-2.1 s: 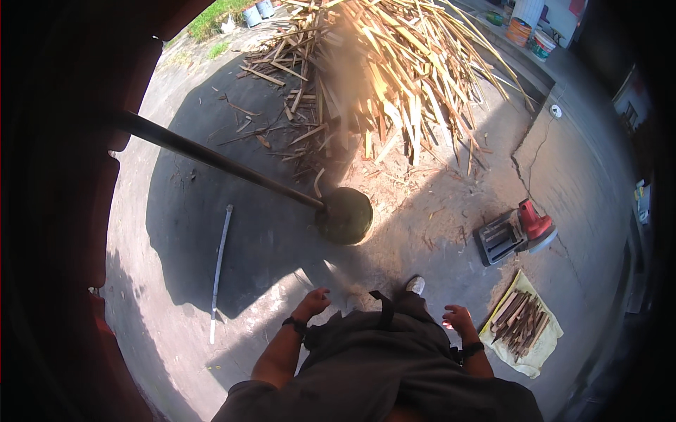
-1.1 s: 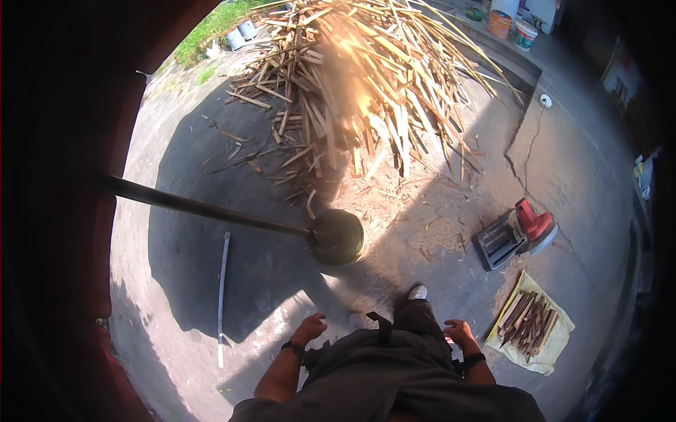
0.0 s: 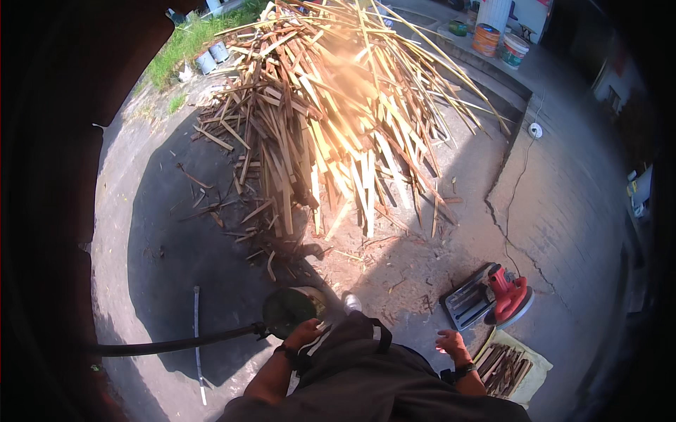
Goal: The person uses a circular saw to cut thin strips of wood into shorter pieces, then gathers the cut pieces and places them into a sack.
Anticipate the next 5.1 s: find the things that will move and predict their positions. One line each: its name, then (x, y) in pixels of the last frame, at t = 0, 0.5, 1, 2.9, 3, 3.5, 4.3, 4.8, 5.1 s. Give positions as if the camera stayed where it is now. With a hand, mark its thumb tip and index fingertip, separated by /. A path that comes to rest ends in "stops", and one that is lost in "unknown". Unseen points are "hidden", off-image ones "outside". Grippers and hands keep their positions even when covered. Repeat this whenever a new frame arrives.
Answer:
bundle of long pale wood strips: hidden hidden hidden (303, 165) (303, 165) (305, 166) (307, 150) (316, 154) (321, 167)
left hand: (321, 331)/(320, 322) (328, 293)/(328, 288) (322, 260)/(317, 258) (294, 198)/(296, 201) (301, 196)/(303, 199) (319, 196)/(309, 195) (326, 195)/(307, 184) (340, 207)/(326, 196) (350, 219)/(337, 208)
right hand: (436, 339)/(436, 333) (438, 309)/(437, 304) (424, 225)/(422, 222) (307, 171)/(304, 180) (307, 173)/(308, 180) (312, 190)/(312, 195) (313, 183)/(311, 182) (324, 200)/(321, 200) (333, 209)/(330, 210)

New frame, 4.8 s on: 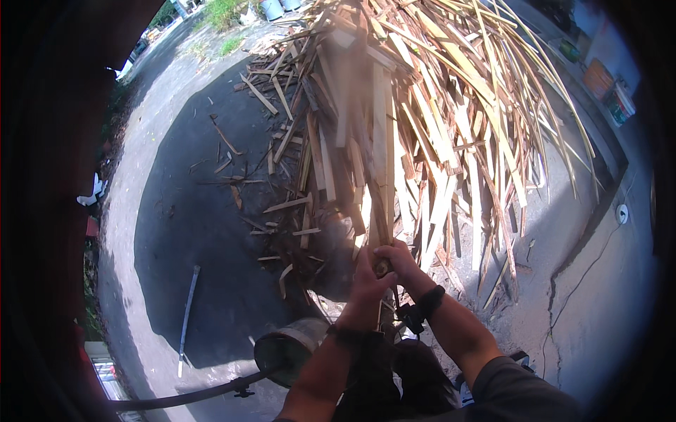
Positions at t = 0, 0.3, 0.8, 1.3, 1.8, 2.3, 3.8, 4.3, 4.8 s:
bundle of long pale wood strips: (380, 174) (382, 207) (371, 278) (367, 331) (397, 404) outside outside outside outside
left hand: (391, 276)/(376, 248) (400, 310)/(387, 281) (378, 361)/(366, 332) (375, 413)/(364, 391) outside outside outside outside outside
right hand: (371, 252)/(367, 247) (380, 282)/(374, 280) (361, 337)/(360, 331) (360, 394)/(356, 390) outside outside unknown

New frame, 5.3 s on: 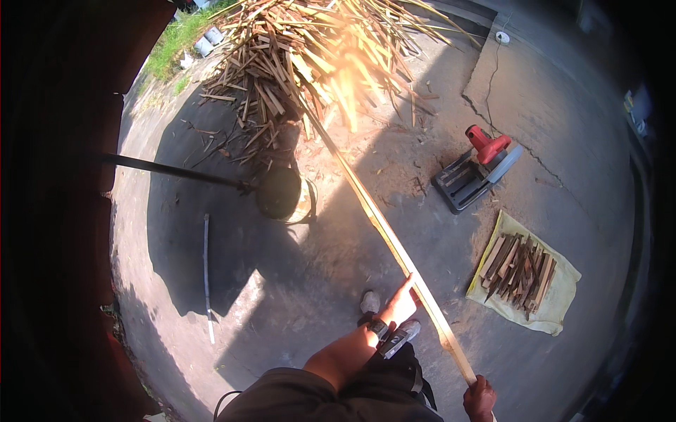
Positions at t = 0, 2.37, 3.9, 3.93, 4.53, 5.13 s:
bundle of long pale wood strips: (375, 216) (388, 253) (459, 120) (449, 110) (431, 88) (430, 95)
left hand: (418, 272)/(418, 277) (346, 208)/(347, 210) (354, 99)/(350, 91) (356, 95)/(353, 90) (348, 77)/(346, 78) (353, 78)/(352, 79)
right hand: (470, 386)/(476, 377) (529, 362)/(533, 351) (530, 189)/(532, 180) (515, 202)/(517, 195) (464, 182)/(473, 194) (477, 179)/(484, 185)

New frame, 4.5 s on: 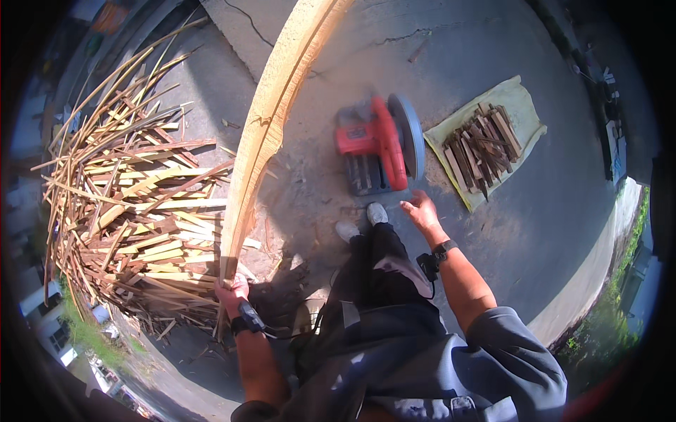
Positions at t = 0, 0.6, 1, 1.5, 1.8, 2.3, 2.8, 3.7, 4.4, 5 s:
bundle of long pale wood strips: (254, 153) (261, 155) (239, 163) (247, 153) (270, 175) (293, 189) (327, 259) (318, 318) (341, 255) (334, 209)
red circular chop saw: (378, 145) (382, 141) (382, 141) (375, 140) (353, 135) (342, 137) stops
left hand: (218, 272)/(221, 277) (220, 264)/(222, 267) (203, 244)/(210, 244) (204, 243)/(213, 241) (215, 257)/(222, 254) (228, 265)/(234, 263) (271, 289)/(278, 282) (315, 300)/(316, 299) (296, 289)/(290, 287) (295, 238)/(300, 239)
right hand: (403, 204)/(414, 192) (399, 170)/(407, 162) (407, 170)/(412, 159) (403, 163)/(405, 155) (381, 143)/(384, 138) (375, 146)/(379, 127) (408, 228)/(397, 207) (495, 214)/(480, 214) (415, 191)/(415, 193) (393, 195)/(396, 194)

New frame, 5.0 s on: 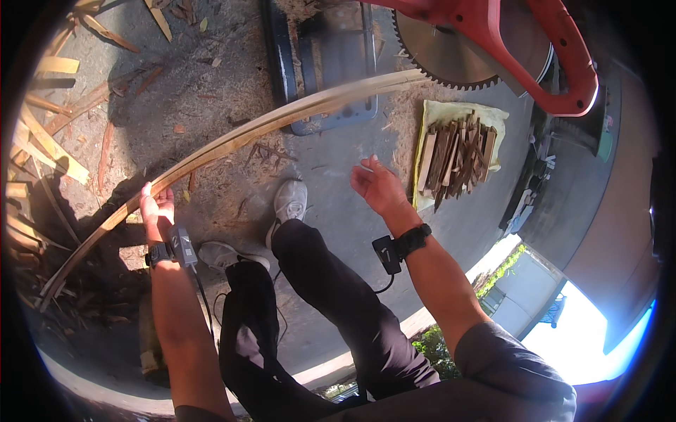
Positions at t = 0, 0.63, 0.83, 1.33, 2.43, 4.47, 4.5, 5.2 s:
bundle of long pale wood strips: (227, 142) (91, 234) stops
left hand: (145, 179)/(152, 180) (158, 270)/(163, 254) (150, 316)/(148, 301) (126, 384)/(120, 369) (94, 398)/(91, 387) unknown
right hand: (365, 164)/(361, 163) (445, 231)/(437, 231) (435, 241)/(425, 236) (219, 115)/(215, 116) unknown

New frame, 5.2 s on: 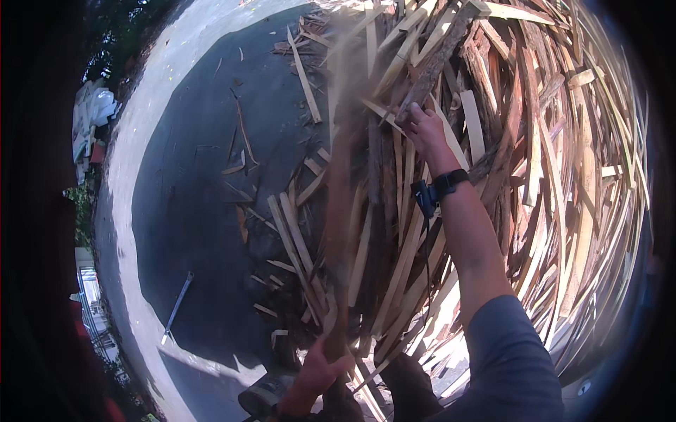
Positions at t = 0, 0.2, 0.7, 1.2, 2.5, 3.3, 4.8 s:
reddish-brown wood strip: (337, 216) (341, 216) (357, 202) (349, 245) (314, 233) (323, 229) outside
dark bark-covered wood strip: (447, 47) (448, 52) (551, 99) (617, 351) (448, 218) (497, 248) hidden
long brown wood slats: hidden hidden hidden (578, 175) (548, 177) (548, 179) hidden
left hand: (354, 358)/(342, 341) (357, 358)/(345, 343) (372, 353)/(369, 338) (358, 389)/(360, 375) (311, 372)/(313, 349) (328, 374)/(331, 357) outside
right hand: (410, 105)/(411, 109) (413, 94)/(410, 97) (503, 182)/(500, 189) (375, 392)/(374, 380) (475, 258)/(486, 246) (421, 269)/(421, 255) outside

